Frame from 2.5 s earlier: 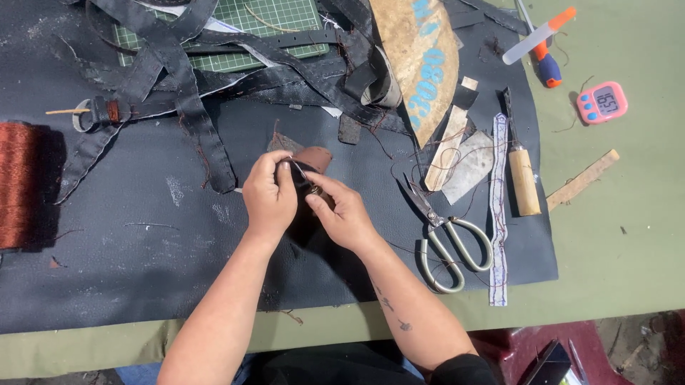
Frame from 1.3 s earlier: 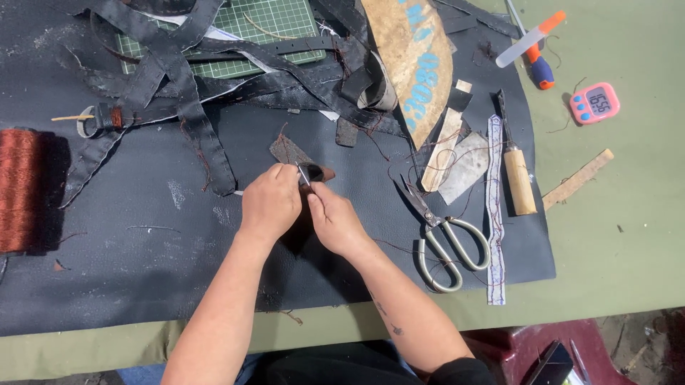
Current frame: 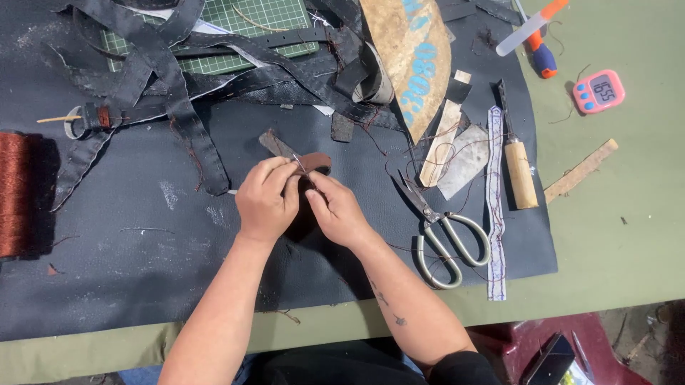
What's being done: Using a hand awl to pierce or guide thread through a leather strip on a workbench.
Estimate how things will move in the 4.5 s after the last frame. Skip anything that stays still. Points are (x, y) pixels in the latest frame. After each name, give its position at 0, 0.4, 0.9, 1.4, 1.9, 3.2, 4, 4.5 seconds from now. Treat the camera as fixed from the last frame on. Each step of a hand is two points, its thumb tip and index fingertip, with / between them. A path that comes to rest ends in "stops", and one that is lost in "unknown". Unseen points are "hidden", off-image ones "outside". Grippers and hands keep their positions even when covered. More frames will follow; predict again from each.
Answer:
brown leather strip: (311, 163) (312, 163) (311, 160) (307, 156) (291, 166) (310, 160) (324, 161) (310, 164)
wooden-handled stitching awl: (304, 175) (310, 184) (310, 182) (313, 178) (314, 170) (327, 184) (318, 184) (318, 186)
reddish-brown stitching thread: (398, 248) (392, 244) (394, 241) (296, 176) (224, 229) (263, 228) (308, 173) (303, 167)
left hand: (295, 170)/(295, 166) (293, 169)/(296, 165) (293, 169)/(297, 165) (293, 179)/(292, 173) (169, 254)/(168, 237) (310, 281)/(310, 279) (309, 178)/(306, 170) (297, 169)/(296, 161)
right hand: (308, 190)/(302, 174) (312, 192)/(305, 188) (310, 192)/(305, 192) (314, 187)/(303, 181) (315, 187)/(309, 194) (322, 187)/(320, 167) (322, 190)/(312, 184) (317, 192)/(309, 192)

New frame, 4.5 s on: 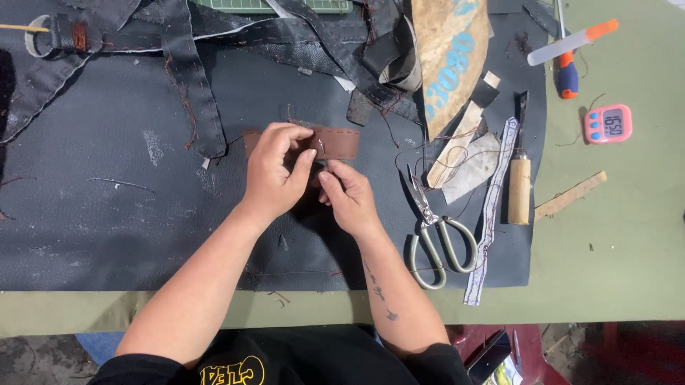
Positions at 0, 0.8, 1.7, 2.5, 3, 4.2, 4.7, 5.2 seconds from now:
brown leather strip: (323, 142) (324, 143) (328, 147) (341, 162) (341, 171) (335, 151) (335, 156) (330, 145)
wooden-handled stitching awl: (324, 166) (323, 168) (332, 198) (325, 208) (320, 186) (313, 168) (328, 215) (329, 187)
reddish-brown stitching thread: (316, 144) (310, 157) (309, 151) (320, 163) (319, 176) hidden hidden hidden
left hand: (311, 147)/(312, 137) (304, 148)/(305, 148) (299, 148)/(300, 149) (316, 163)/(319, 160) (313, 180)/(313, 175) (298, 150)/(300, 156) (295, 155)/(299, 159) (293, 148)/(298, 152)
right hand: (323, 173)/(313, 170) (319, 174)/(318, 153) (325, 174)/(317, 156) (322, 179)/(307, 176) (322, 188)/(306, 192) (320, 183)/(312, 154) (315, 196)/(303, 161) (316, 192)/(318, 176)

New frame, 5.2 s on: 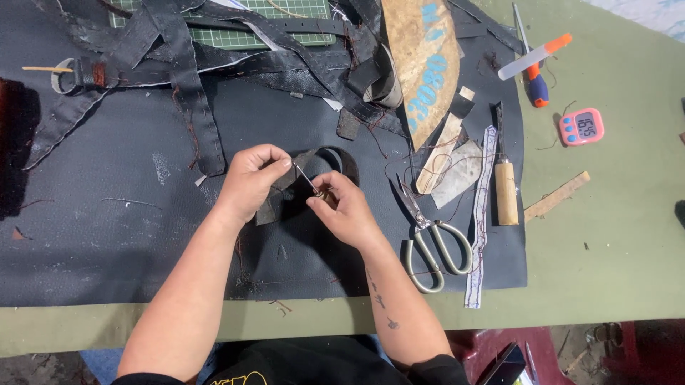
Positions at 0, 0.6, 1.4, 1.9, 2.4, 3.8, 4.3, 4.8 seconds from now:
wooden-handled stitching awl: (323, 196) (322, 189) (323, 185) (326, 186) (326, 185) (326, 185) (329, 183) (365, 205)
reddish-brown stitching thread: hidden hidden hidden hidden hidden hidden (312, 165) (334, 167)
left hand: (288, 161)/(293, 163) (297, 164)/(299, 167) (296, 162)/(298, 164) (295, 162)/(298, 162) (297, 161)/(299, 160) (300, 166)/(302, 164) (302, 172)/(306, 168) (303, 173)/(307, 171)
right hand: (312, 200)/(313, 186) (319, 189)/(311, 182) (319, 186)/(312, 178) (320, 187)/(313, 176) (322, 187)/(315, 176) (321, 186)/(315, 175) (327, 184)/(318, 177) (364, 176)/(355, 163)

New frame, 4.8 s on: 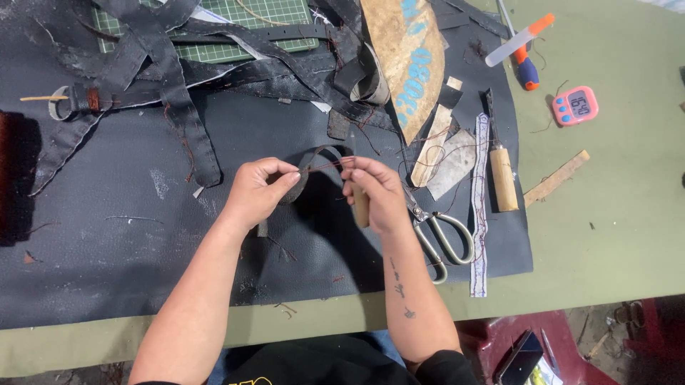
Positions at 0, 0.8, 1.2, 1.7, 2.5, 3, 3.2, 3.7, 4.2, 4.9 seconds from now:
brown leather strip: (315, 154) (326, 161) (267, 132) (258, 119) (300, 160) (306, 164) (307, 168) (323, 163) (329, 163) (313, 158)
wooden-handled stitching awl: (360, 201) (477, 200) (381, 224) (335, 232) (341, 208) (343, 198) (339, 190) (342, 190) (351, 189) (393, 240)
reddish-brown stitching thread: (326, 166) (383, 162) (302, 194) (268, 233) (298, 184) (311, 162) (305, 168) hidden hidden (348, 182)
left hand: (297, 174)/(301, 172) (286, 168)/(290, 170) (229, 141)/(234, 138) (223, 135)/(227, 132) (277, 161)/(282, 158) (286, 164)/(290, 161) (293, 168)/(295, 167) (300, 176)/(304, 171) (303, 174)/(306, 174) (279, 155)/(282, 152)
right hand: (356, 172)/(347, 160) (481, 181)/(464, 150) (344, 192)/(341, 173) (300, 201)/(281, 191) (338, 202)/(337, 177) (327, 182)/(327, 180) (317, 174)/(319, 166) (318, 176)/(319, 172) (326, 179)/(326, 181) (415, 217)/(395, 204)

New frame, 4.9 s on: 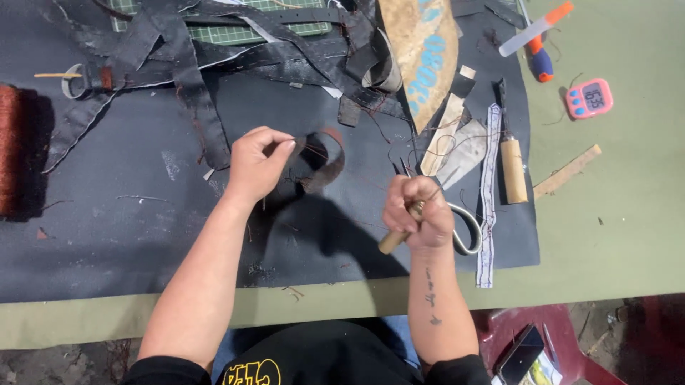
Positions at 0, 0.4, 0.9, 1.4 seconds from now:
brown leather strip: (323, 144) (323, 149) (323, 151) (329, 160)
wooden-handled stitching awl: (402, 227) (451, 224) (490, 248) (511, 274)
reddish-brown stitching thread: (359, 168) (366, 168) (378, 167) (410, 168)
left hand: (289, 141)/(292, 138) (293, 143)/(298, 141) (296, 144)/(300, 145) (301, 146)/(304, 148)
right hand: (426, 204)/(406, 191) (525, 192)/(434, 121) (596, 248)/(500, 141) (600, 321)/(521, 175)

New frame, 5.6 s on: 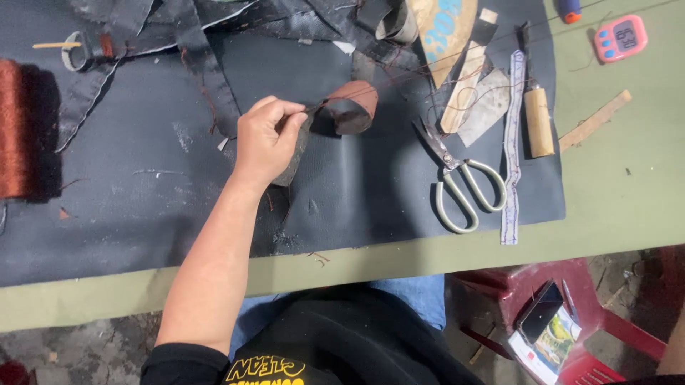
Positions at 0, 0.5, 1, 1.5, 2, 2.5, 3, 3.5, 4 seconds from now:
brown leather strip: (345, 101) (346, 104) (292, 79) (324, 97) (349, 111) (359, 117) (358, 110) (346, 98) (349, 100)
wooden-handled stitching awl: hidden hidden hidden (355, 165) (403, 156) (406, 158) (403, 157) (423, 92) (357, 144)
left hand: (301, 111)/(304, 109) (297, 111)/(302, 109) (279, 107)/(279, 115) (339, 115)/(336, 120) (339, 114)/(337, 109) (336, 119)/(328, 104) (335, 119)/(340, 116) (326, 124)/(330, 111) (331, 131)/(336, 114)

